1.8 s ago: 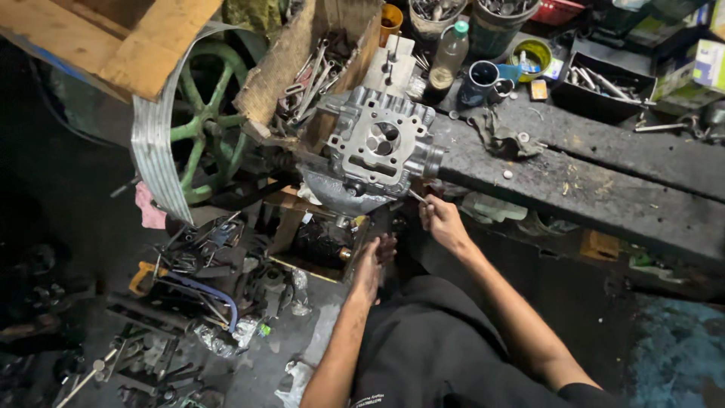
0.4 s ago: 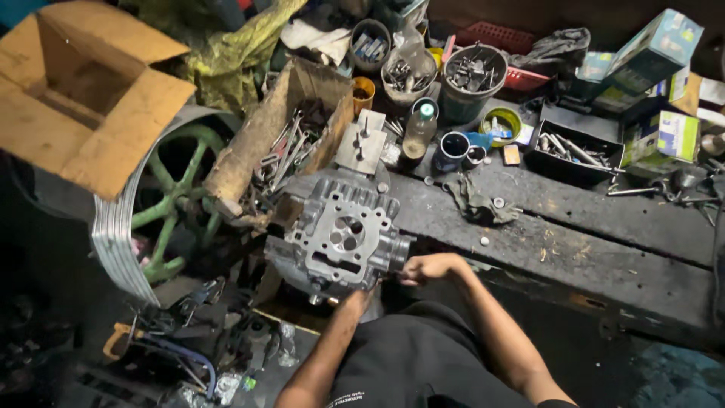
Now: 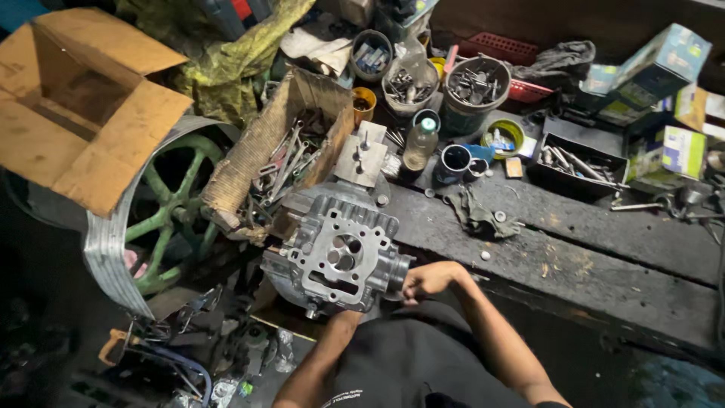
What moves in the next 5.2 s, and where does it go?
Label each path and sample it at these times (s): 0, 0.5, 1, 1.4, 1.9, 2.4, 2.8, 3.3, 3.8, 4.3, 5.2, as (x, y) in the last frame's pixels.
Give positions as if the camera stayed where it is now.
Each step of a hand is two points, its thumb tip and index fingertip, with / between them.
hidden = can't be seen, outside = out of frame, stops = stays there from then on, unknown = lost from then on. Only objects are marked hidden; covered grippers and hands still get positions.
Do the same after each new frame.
thin metal rod tool: (394, 297) (394, 291) (394, 284) (388, 288) (394, 279) (387, 289) (392, 284) (388, 297) (380, 304) (387, 292) hidden
left hand: (364, 274)/(384, 269) (356, 273)/(384, 267) (348, 278)/(386, 269) (377, 273)/(391, 273) (364, 281)/(376, 275) (366, 292)/(377, 288) (361, 301)/(373, 298) (349, 313)/(362, 309) (343, 328)/(354, 322) (341, 331)/(353, 325) (380, 256)/(380, 244)
right hand: (416, 297)/(421, 300) (407, 293)/(417, 297) (414, 293)/(425, 298) (410, 300)/(412, 299) (411, 287)/(413, 290) (403, 304)/(413, 303) (405, 305)/(413, 307) (400, 320)/(408, 319) (394, 327)/(401, 325) (388, 325)/(392, 326) (386, 267)/(378, 257)

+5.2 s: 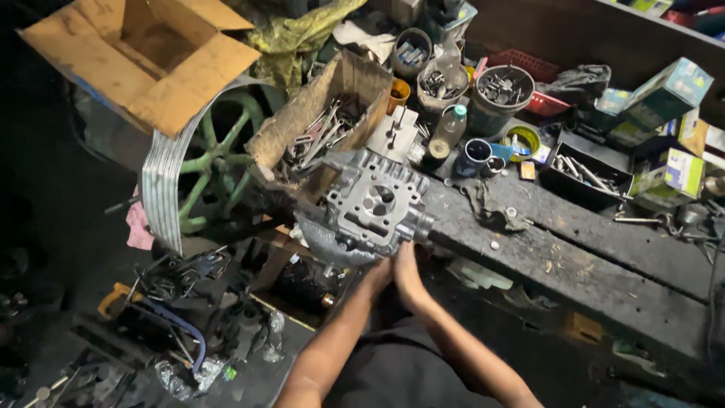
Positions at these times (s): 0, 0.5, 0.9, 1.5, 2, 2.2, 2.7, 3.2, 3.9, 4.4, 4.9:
left hand: (393, 229)/(393, 222) (396, 225)/(398, 219) (394, 229)/(397, 223) (400, 242)/(394, 229) (398, 250)/(392, 239) (397, 232)/(394, 222) unknown
right hand: (400, 236)/(393, 229) (402, 230)/(393, 221) (402, 233)/(393, 227) (389, 249)/(386, 232) (398, 235)/(388, 229) (400, 240)/(393, 232) (400, 244)/(392, 237) (387, 246)/(394, 229) (407, 215)/(428, 198) (406, 220)/(427, 200) (401, 232)/(399, 219)

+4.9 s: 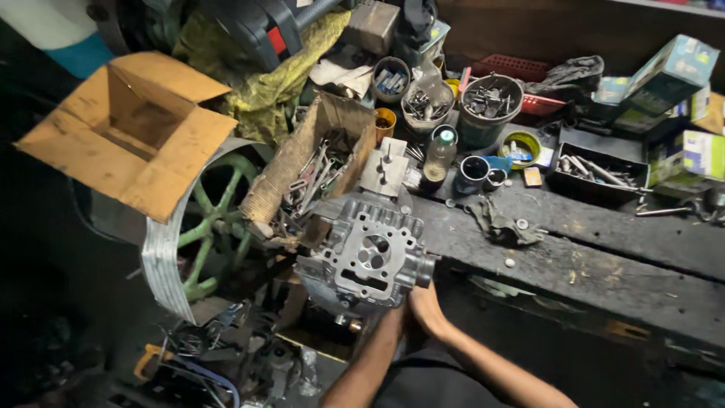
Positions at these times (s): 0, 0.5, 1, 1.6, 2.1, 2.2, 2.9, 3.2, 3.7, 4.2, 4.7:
left hand: (396, 269)/(412, 257) (394, 263)/(404, 251) (399, 264)/(397, 252) (412, 294)/(403, 279) (406, 296)/(399, 281) (404, 286)/(398, 274) (400, 282)/(397, 271) (397, 264)/(400, 254) (392, 264)/(400, 254) (395, 273)/(400, 262) (393, 273)/(399, 261)
right hand: (404, 266)/(401, 250) (401, 269)/(405, 248) (403, 277)/(396, 268) (405, 270)/(393, 265) (404, 266)/(390, 261) (405, 281)/(393, 277) (388, 259)/(395, 234) (399, 283)/(393, 285) (392, 270)/(388, 254) (396, 262)/(408, 239) (390, 260)/(405, 233)

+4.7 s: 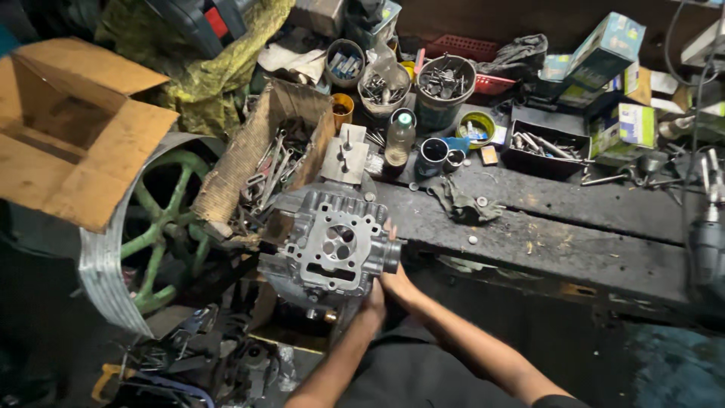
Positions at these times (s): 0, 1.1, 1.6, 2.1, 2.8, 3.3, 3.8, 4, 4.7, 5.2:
left hand: (371, 266)/(377, 253) (377, 269)/(384, 256) (376, 266)/(390, 261) (373, 251)/(379, 243) (377, 278)/(379, 268) (383, 281)/(383, 269) (383, 273)/(384, 262) (380, 265)/(381, 253) (380, 277)/(380, 263) (392, 271)/(397, 262)
right hand: (367, 253)/(380, 225) (375, 249)/(393, 217) (374, 264)/(384, 233) (386, 255)/(382, 245) (382, 259)/(373, 259) (385, 257)/(377, 252) (384, 259)/(379, 240) (379, 272)/(368, 260) (380, 262)/(371, 253) (378, 268)/(371, 262)

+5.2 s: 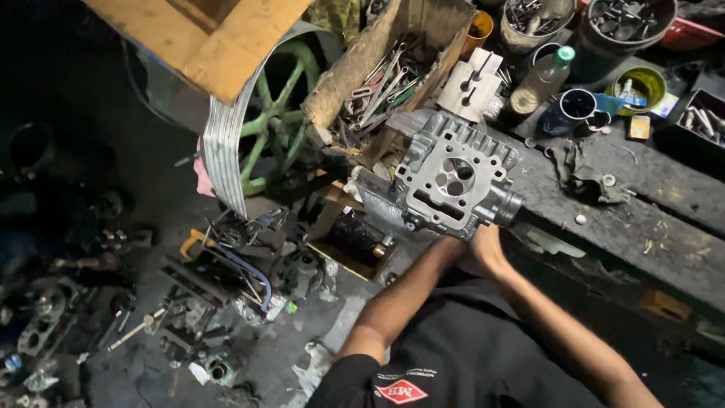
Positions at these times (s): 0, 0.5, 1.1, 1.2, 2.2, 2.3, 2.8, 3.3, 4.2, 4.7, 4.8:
left hand: (483, 223)/(488, 215) (461, 219)/(459, 208) (444, 255)/(456, 256) (448, 257)/(459, 260) (445, 262)/(454, 262) (448, 260)/(457, 259) (440, 229)/(443, 234) (475, 203)/(481, 202) (482, 213)/(478, 198) (479, 207)/(477, 193) (478, 205)/(476, 192)
right hand: (473, 216)/(465, 208) (503, 200)/(491, 194) (478, 231)/(477, 238) (477, 226)/(474, 235) (476, 248)/(475, 249) (480, 251)/(485, 254) (477, 246)/(474, 249) (478, 212)/(503, 185) (478, 211)/(480, 194) (477, 218)/(473, 205) (476, 221)/(471, 211)

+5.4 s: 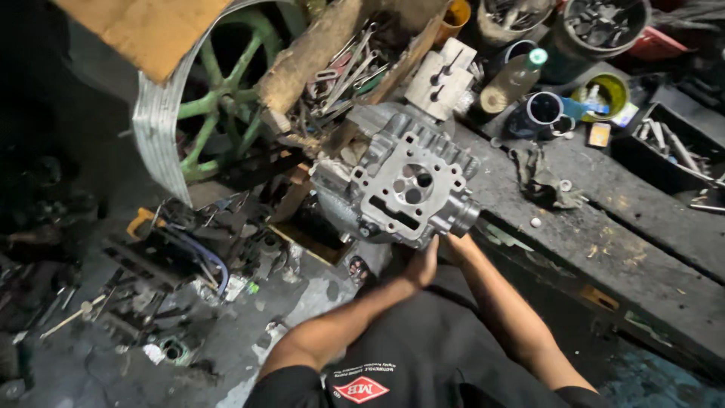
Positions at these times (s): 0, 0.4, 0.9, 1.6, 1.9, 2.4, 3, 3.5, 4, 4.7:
left hand: (433, 236)/(433, 220) (431, 230)/(432, 214) (430, 237)/(431, 220) (428, 213)/(427, 196) (427, 231)/(426, 212) (428, 225)/(430, 209) (427, 203)/(433, 192) (427, 202)/(432, 191) (397, 239)/(401, 236) (390, 282)/(404, 283)
right hand: (431, 218)/(424, 210) (430, 209)/(423, 194) (428, 203)/(422, 189) (423, 228)/(422, 213) (429, 199)/(430, 182) (446, 192)/(469, 171) (433, 215)/(416, 206) (433, 216)/(422, 205) (434, 232)/(423, 222) (434, 274)/(427, 273)

